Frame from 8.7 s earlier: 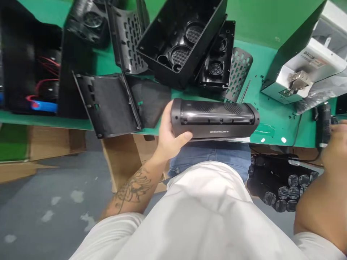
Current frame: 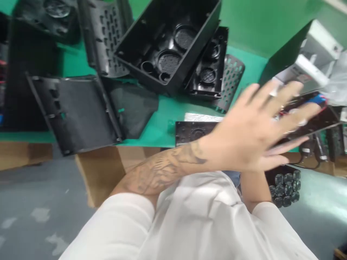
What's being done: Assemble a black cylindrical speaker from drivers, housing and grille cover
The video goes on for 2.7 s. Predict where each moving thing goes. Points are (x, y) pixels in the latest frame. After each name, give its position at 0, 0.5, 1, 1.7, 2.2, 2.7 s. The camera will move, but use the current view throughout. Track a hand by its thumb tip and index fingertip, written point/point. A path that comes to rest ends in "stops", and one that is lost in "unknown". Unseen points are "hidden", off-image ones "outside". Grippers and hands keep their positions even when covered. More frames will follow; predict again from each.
black cylindrical speaker housing with drivers: hidden (275, 116) (273, 114) (262, 115) (261, 121) (253, 126)
left hand: (280, 159)/(306, 116) (258, 150)/(250, 90) (253, 148)/(255, 86) (225, 156)/(226, 93) (226, 157)/(219, 112) (226, 150)/(223, 116)

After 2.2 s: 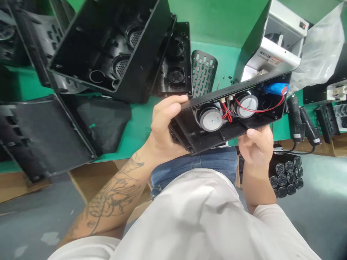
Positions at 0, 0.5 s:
black cylindrical speaker housing with drivers: (230, 112) (226, 119)
left hand: (204, 156)/(173, 111) (206, 149)/(179, 114)
right hand: (246, 129)/(249, 102) (241, 131)/(246, 111)

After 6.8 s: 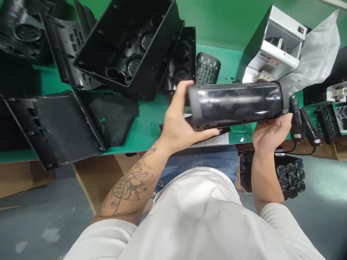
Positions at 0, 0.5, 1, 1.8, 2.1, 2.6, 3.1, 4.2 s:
black cylindrical speaker housing with drivers: (239, 104) (193, 118) (186, 125) (192, 126) (193, 125) (195, 124) (196, 123) (193, 134)
left hand: (218, 139)/(195, 80) (180, 158)/(145, 104) (178, 163)/(137, 117) (182, 168)/(148, 119) (186, 160)/(151, 119) (183, 163)/(151, 119) (184, 165)/(152, 117) (180, 154)/(156, 128)
right hand: (290, 109)/(269, 106) (254, 120)/(238, 103) (230, 131)/(221, 113) (235, 135)/(225, 113) (235, 133)/(227, 112) (235, 133)/(228, 111) unknown

